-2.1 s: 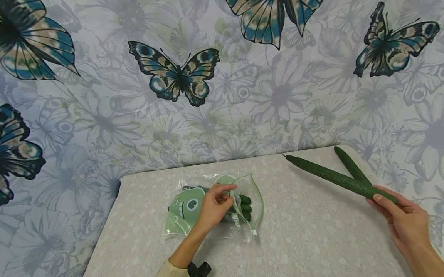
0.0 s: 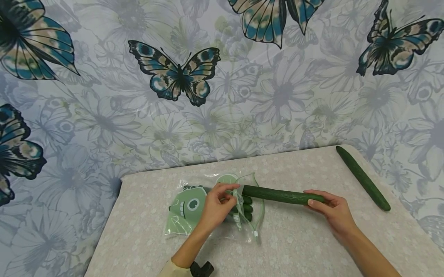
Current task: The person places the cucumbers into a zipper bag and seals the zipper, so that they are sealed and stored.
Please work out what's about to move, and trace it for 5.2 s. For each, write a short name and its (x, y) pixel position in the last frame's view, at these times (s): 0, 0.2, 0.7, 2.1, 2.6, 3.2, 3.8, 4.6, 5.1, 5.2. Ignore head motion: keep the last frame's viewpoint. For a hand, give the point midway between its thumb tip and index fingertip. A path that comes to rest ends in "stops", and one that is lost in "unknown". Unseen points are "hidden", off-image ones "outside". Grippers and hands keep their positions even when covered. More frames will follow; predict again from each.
long green cucumber: (276, 195) (270, 193) (254, 191) (225, 186) (224, 184) (218, 183) (217, 183) (215, 184) stops
right hand: (301, 197) (292, 195) (274, 192) (245, 188) (249, 191) (246, 186) (246, 192) stops

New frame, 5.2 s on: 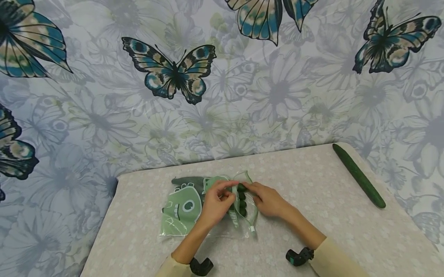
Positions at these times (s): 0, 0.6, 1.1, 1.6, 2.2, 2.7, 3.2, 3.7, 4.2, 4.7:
long green cucumber: (359, 175) (359, 175) (359, 175) (359, 175) (366, 169) (349, 172) (329, 176) (305, 184) (283, 190) (264, 192)
right hand: (244, 190) (280, 192) (346, 186) (366, 191) (376, 177) (369, 177) (350, 180) (324, 184) (304, 189) (284, 191)

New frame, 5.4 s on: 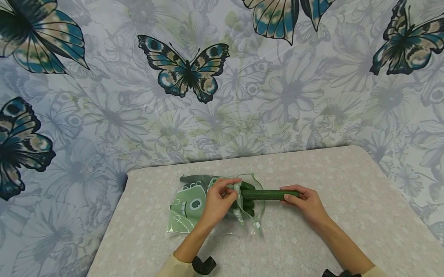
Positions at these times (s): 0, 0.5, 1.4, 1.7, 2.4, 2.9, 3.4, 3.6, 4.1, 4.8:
long green cucumber: (257, 195) (252, 195) (237, 196) (242, 191) (228, 194) (216, 194) (216, 195) hidden hidden hidden
left hand: (233, 186) (234, 186) (231, 184) (232, 184) (232, 185) (233, 184) (235, 185) (238, 186) (252, 188) (240, 224)
right hand: (277, 193) (270, 194) (250, 192) (255, 189) (252, 195) (239, 196) (245, 195) (257, 195) (271, 196) (261, 211)

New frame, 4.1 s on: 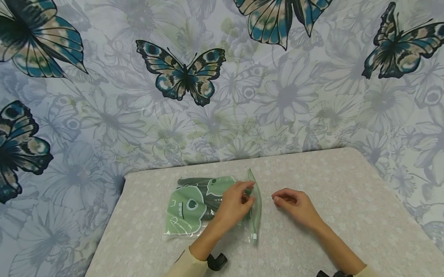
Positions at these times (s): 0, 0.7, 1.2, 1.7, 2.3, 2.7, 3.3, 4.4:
left hand: (249, 190) (237, 226) (240, 235) (242, 233) (242, 231) (240, 235) (237, 237) (237, 241)
right hand: (268, 198) (258, 213) (248, 233) (249, 231) (249, 228) (251, 217) (250, 200) (252, 173)

